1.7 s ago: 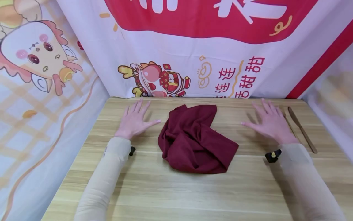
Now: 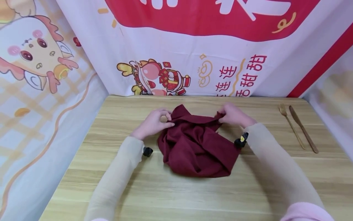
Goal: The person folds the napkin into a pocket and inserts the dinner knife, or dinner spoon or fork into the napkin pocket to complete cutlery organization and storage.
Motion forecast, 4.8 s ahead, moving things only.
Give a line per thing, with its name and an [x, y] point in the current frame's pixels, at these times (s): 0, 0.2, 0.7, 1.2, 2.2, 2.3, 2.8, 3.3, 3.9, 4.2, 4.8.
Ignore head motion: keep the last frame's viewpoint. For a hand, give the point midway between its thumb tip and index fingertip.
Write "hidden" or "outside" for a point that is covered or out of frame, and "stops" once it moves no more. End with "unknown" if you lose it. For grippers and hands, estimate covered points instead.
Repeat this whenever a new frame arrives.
burgundy cloth napkin: [196, 142] [196, 142] [207, 140] [211, 139] [210, 135] [209, 139] [207, 142] [206, 142] [204, 133] [203, 134] [206, 133]
left hand: [170, 122] [170, 116] [179, 120] [175, 127] [164, 93] [165, 97] [163, 127] [169, 149] [149, 142] [158, 136] [183, 137]
right hand: [215, 120] [217, 114] [241, 98] [252, 104] [251, 95] [250, 99] [254, 125] [259, 159] [265, 146] [262, 148] [244, 138]

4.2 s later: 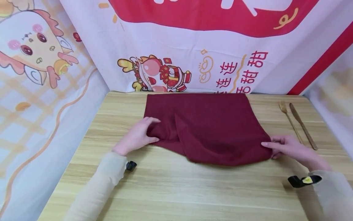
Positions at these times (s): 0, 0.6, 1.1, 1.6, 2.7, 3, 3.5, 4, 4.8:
burgundy cloth napkin: [203, 130] [206, 129] [205, 123] [202, 123] [205, 149] [204, 149] [203, 151] stops
left hand: [158, 131] [183, 133] [192, 124] [185, 124] [173, 156] [164, 163] [162, 160] [166, 132] [160, 132]
right hand: [261, 144] [244, 133] [200, 143] [215, 135] [238, 148] [238, 149] [242, 151] [232, 127] [236, 128]

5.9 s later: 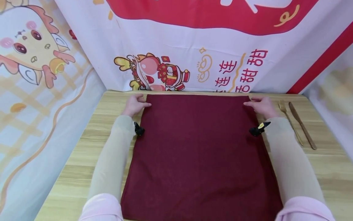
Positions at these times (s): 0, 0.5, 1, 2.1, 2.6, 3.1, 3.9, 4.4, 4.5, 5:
burgundy cloth napkin: [200, 150] [200, 151] [201, 149] [202, 121] [202, 126] [202, 132] [202, 134] [202, 136] [202, 137] [203, 140]
left hand: [144, 99] [148, 97] [144, 92] [136, 72] [137, 87] [141, 108] [139, 129] [136, 141] [135, 143] [131, 154]
right hand: [244, 99] [245, 95] [252, 93] [271, 65] [265, 79] [259, 106] [259, 124] [264, 137] [265, 140] [270, 152]

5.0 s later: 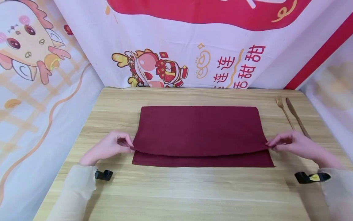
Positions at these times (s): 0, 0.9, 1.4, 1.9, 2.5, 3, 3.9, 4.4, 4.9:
burgundy cloth napkin: [201, 136] [201, 139] [201, 139] [201, 139] [201, 139] [201, 139] [188, 136] [182, 132] [182, 133]
left hand: [131, 150] [130, 162] [134, 141] [137, 109] [143, 111] [142, 107] [126, 107] [123, 104] [129, 103]
right hand: [268, 147] [271, 162] [264, 147] [261, 117] [255, 116] [252, 111] [243, 111] [235, 104] [232, 106]

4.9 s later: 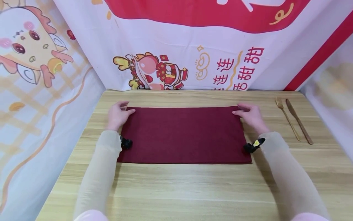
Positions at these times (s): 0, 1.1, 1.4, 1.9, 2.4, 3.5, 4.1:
left hand: [130, 106] [195, 108] [208, 101] [226, 95] [229, 107] [232, 107] [232, 111]
right hand: [232, 107] [248, 128] [248, 130] [248, 134] [244, 139] [243, 143] [244, 141]

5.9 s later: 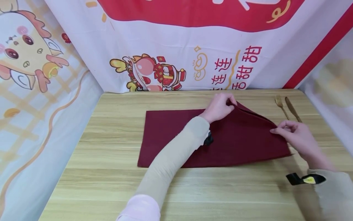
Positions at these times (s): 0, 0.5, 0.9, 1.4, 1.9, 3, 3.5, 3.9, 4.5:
burgundy cloth napkin: [214, 136] [234, 140] [231, 140] [226, 140] [216, 139] [200, 139] [194, 138] [195, 134] [195, 134]
left hand: [232, 106] [244, 109] [238, 107] [230, 102] [219, 99] [185, 104] [171, 104] [167, 112] [168, 110]
right hand: [270, 131] [293, 124] [284, 126] [268, 131] [251, 138] [216, 154] [197, 142] [179, 151] [174, 154]

